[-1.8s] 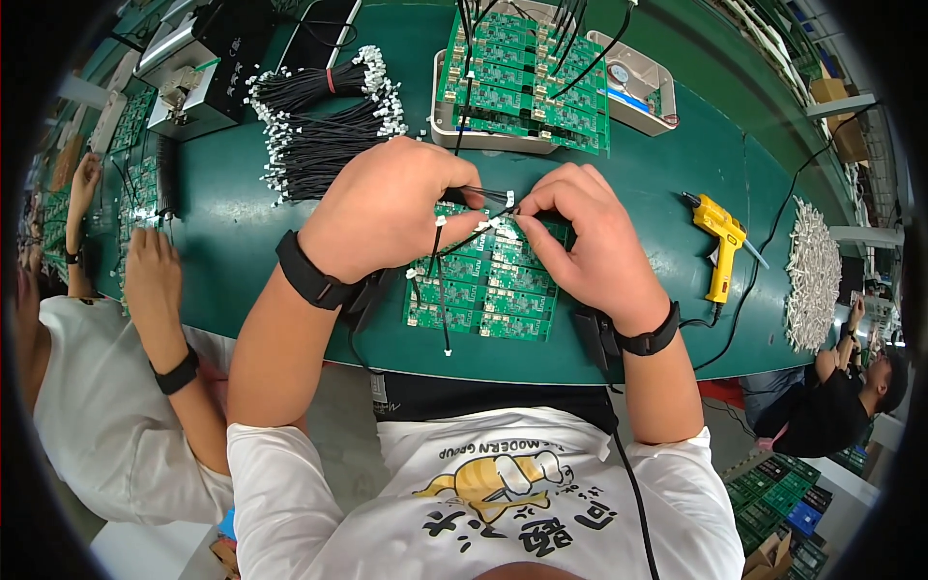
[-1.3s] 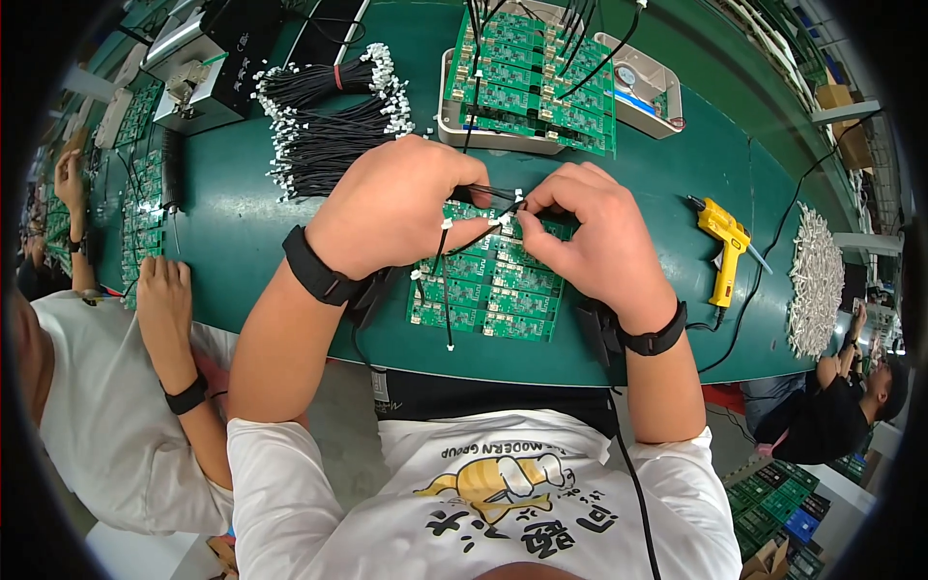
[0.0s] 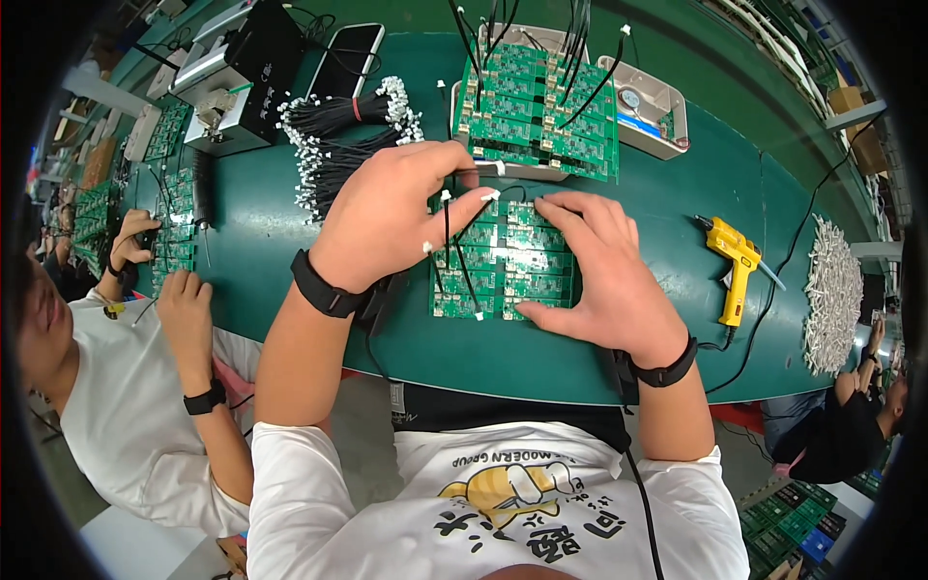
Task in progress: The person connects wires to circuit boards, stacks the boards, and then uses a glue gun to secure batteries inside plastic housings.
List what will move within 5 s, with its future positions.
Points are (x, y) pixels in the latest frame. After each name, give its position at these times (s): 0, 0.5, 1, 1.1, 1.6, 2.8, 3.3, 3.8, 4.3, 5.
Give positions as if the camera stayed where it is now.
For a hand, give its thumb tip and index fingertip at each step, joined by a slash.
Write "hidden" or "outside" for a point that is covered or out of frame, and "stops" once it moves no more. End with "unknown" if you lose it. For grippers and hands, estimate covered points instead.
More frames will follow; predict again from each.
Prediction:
small bunch of black wires: (473, 170) (458, 188) (483, 233) (487, 229) (417, 124) (479, 221) (487, 228) (487, 227) (487, 226) (497, 228)
black wire with white connectors: hidden hidden (521, 235) (523, 233) (517, 234) (572, 221) (564, 211) (557, 206) (548, 216) (541, 232)
left hand: (487, 216)/(466, 187) (488, 264)/(464, 216) (501, 258)/(492, 232) (502, 254)/(494, 231) (445, 143)/(452, 156) (488, 243)/(462, 233) (489, 258)/(472, 238) (487, 257)/(472, 243) (487, 257)/(473, 239) (495, 256)/(477, 235)
right hand: (533, 307)/(543, 209) (530, 299)/(542, 208) (526, 260)/(538, 240) (532, 256)/(542, 241) (543, 250)/(542, 245) (538, 226)/(539, 214) (543, 240)/(546, 234) (541, 244)/(547, 234) (542, 243)/(543, 230) (543, 240)/(551, 234)

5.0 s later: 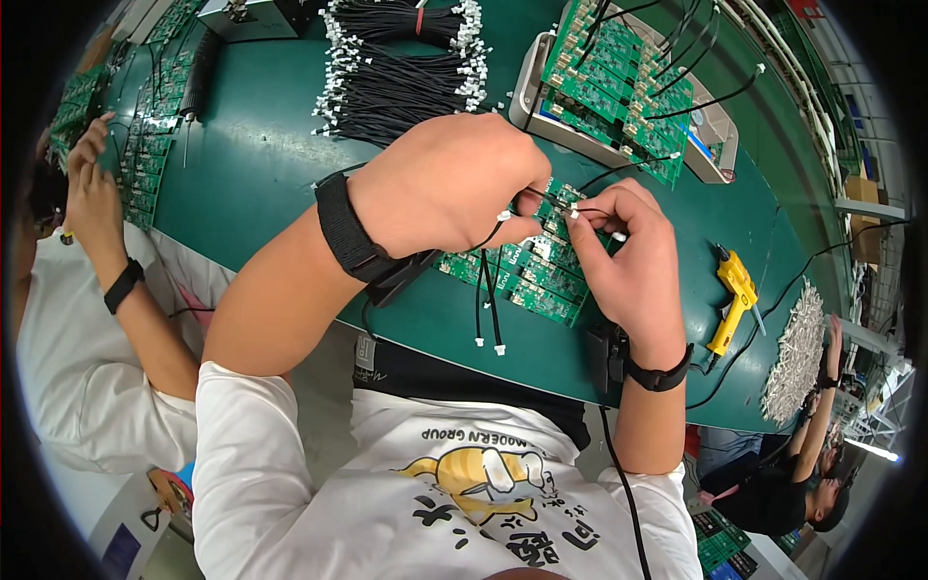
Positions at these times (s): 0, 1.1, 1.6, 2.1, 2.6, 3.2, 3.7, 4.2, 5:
small bunch of black wires: (535, 194) (525, 177) (528, 181) (531, 184) (532, 194) (536, 195) (523, 193) hidden hidden
black wire with white connectors: (597, 215) (621, 197) stops
black wire with white connectors: hidden (571, 204) (592, 233) (627, 227) (606, 224) (599, 223) (603, 196) stops
black wire with white connectors: hidden hidden hidden hidden hidden hidden (538, 200) (534, 216) (564, 247)
left hand: (525, 224)/(509, 196) (541, 197)/(529, 178) (550, 101)/(506, 104) (545, 206)/(520, 178) (526, 226)/(524, 193) (523, 223)/(525, 190) (532, 216)/(518, 196) (549, 198)/(512, 197) (577, 171)/(519, 225)
right hand: (574, 220)/(584, 217) (567, 229)/(579, 219) (571, 247)/(581, 240) (565, 249)/(570, 234) (564, 248)/(571, 233) (566, 244)/(570, 235) (571, 230)/(583, 224) (567, 238)/(574, 236) (598, 236)/(607, 227)

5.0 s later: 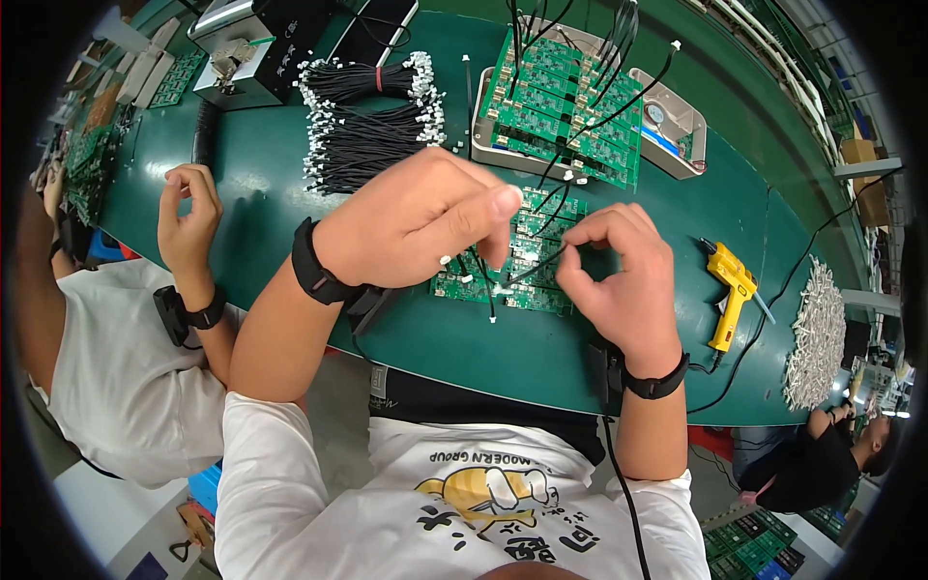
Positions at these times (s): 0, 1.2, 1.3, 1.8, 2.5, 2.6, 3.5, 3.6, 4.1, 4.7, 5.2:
black wire with white connectors: (539, 265) (568, 265) (563, 268) (555, 269) (546, 245) (550, 245) (548, 254) (548, 255) (543, 251) hidden hidden
black wire with white connectors: hidden hidden hidden hidden hidden hidden (379, 73) (363, 52) (463, 193) (481, 242) (485, 269)
left hand: (511, 194)/(482, 251) (503, 253)/(501, 232) (499, 253)/(501, 231) (496, 255)/(502, 235) (430, 156)/(423, 143) (430, 162)/(426, 149) (395, 86)/(387, 79) (381, 70)/(375, 69) (490, 206)/(485, 201) (517, 248)/(522, 237) (467, 112)/(472, 105)
right hand: (572, 250)/(577, 240) (543, 268)/(545, 252) (541, 270)/(544, 255) (540, 270)/(550, 261) (539, 264)/(546, 259) (543, 265)/(548, 260) (555, 267)/(552, 252) (554, 267)/(553, 253) (543, 263)/(550, 255) (537, 270)/(543, 256) (537, 296)/(546, 291)

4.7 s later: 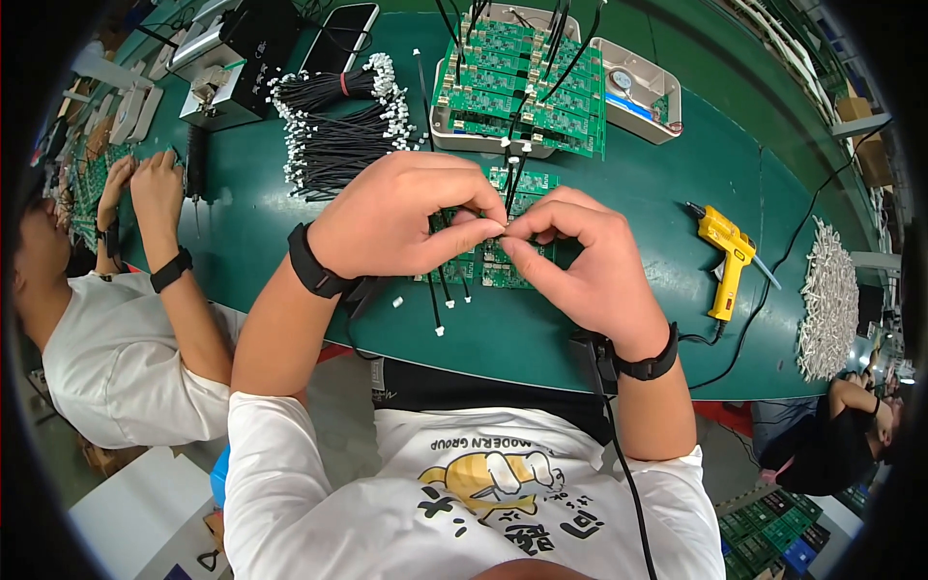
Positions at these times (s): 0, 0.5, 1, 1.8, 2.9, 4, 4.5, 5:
green circuit board panel: (486, 228) (486, 228) (486, 228) (486, 228) (490, 239) (520, 49) (531, 54) (533, 54)
stack of wired circuit boards: (521, 90) (521, 90) (521, 90) (521, 90) (521, 90) (521, 90) (525, 109) (525, 113)
black wire with white connectors: (452, 228) (462, 254) (584, 277) (561, 230) (582, 241) (594, 65) (589, 61) (574, 63)
left hand: (487, 230)/(490, 218) (413, 104)/(419, 97) (472, 151)/(474, 152) (479, 236)/(476, 214) (468, 171)/(440, 177) (475, 137)/(464, 99) (486, 145)/(439, 52) (480, 151)/(441, 53)
right hand: (512, 250)/(517, 236) (517, 277)/(525, 271) (516, 279)/(523, 271) (521, 273)/(521, 257) (540, 272)/(548, 267) (556, 87)/(568, 71) (602, 109)/(607, 111) (573, 108)/(583, 90)

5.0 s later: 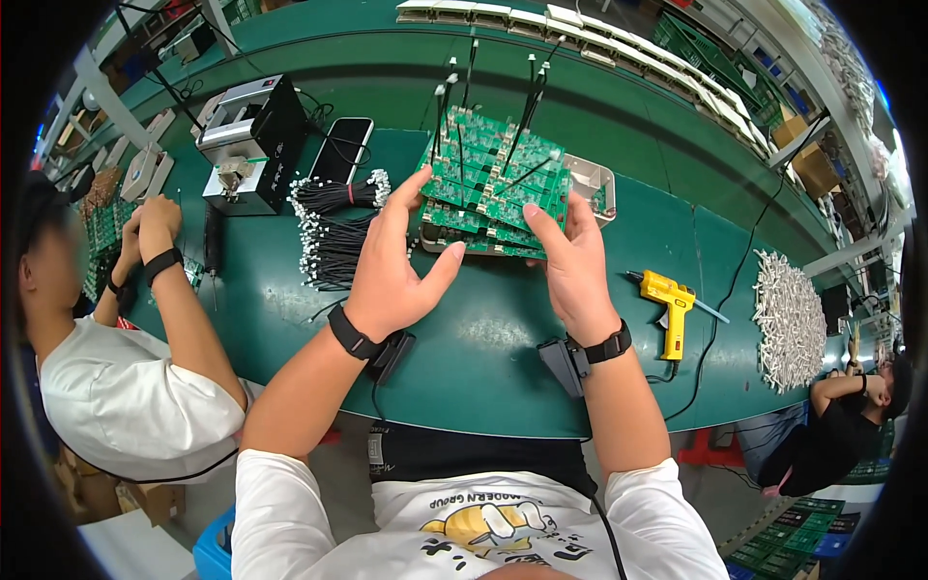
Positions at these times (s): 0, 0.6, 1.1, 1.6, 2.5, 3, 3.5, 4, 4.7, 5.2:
green circuit board panel: (494, 170) (527, 167) (539, 219) (539, 237) (535, 243) (519, 243) (517, 246) (506, 256) (488, 266) (486, 263)
stack of wired circuit boards: (490, 217) (520, 211) (526, 240) (526, 259) (525, 263) (510, 265) (507, 269) (498, 277) (486, 295) (486, 282)
left hand: (458, 249)/(428, 173) (481, 242)/(442, 164) (499, 284)/(482, 187) (495, 293)/(485, 209) (490, 302)/(476, 207) (484, 305)/(472, 226) (487, 319)/(469, 232) (463, 320)/(472, 228) (434, 368)/(448, 247) (452, 337)/(418, 233)
right hand: (526, 210)/(534, 193) (580, 220)/(568, 185) (578, 261)/(592, 209) (575, 272)/(592, 232) (591, 282)/(594, 235) (596, 274)/(586, 229) (607, 258)/(581, 224) (565, 270)/(560, 224) (508, 302)/(536, 240) (487, 309)/(533, 236)

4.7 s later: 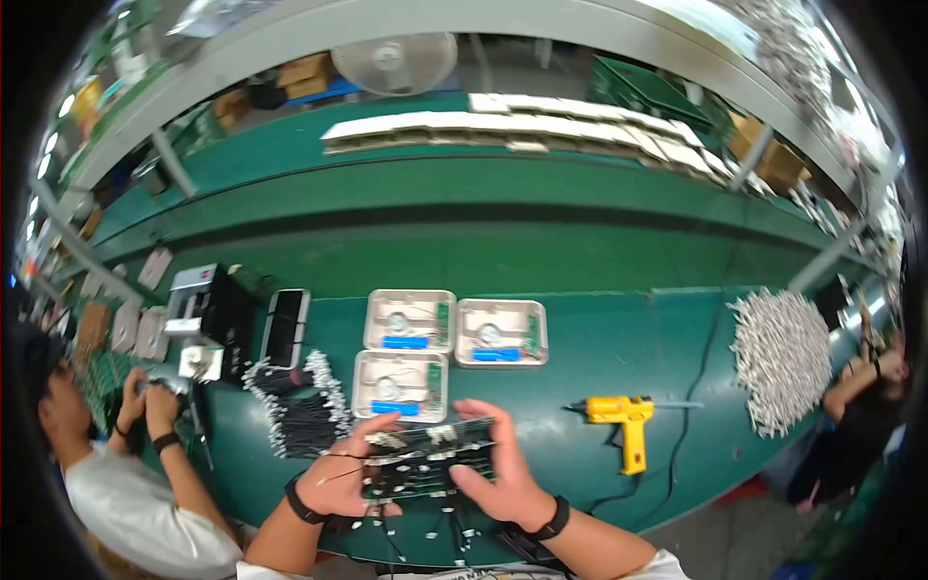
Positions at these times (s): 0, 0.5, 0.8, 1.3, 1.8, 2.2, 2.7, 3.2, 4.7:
green circuit board panel: (429, 435) (426, 436) (427, 451) (443, 425) (459, 415) (467, 413) (471, 408) (484, 400) (465, 414)
stack of wired circuit boards: (428, 467) (416, 462) (423, 479) (440, 457) (455, 432) (467, 430) (472, 425) (486, 416) (466, 434)
left hand: (402, 519)/(394, 416) (393, 517)/(366, 405) (371, 568)/(371, 434) (402, 490)/(406, 424) (424, 461)/(408, 414) (429, 465)/(413, 418) (433, 499)/(402, 404) (441, 476)/(418, 406) (432, 479)/(405, 411)
right hand: (454, 464)/(474, 399) (430, 479)/(467, 402) (441, 493)/(469, 413) (475, 465)/(498, 384) (515, 438)/(524, 376) (507, 433)/(520, 375) (519, 425)/(532, 378) (527, 410)/(543, 375) (509, 444)/(527, 381)

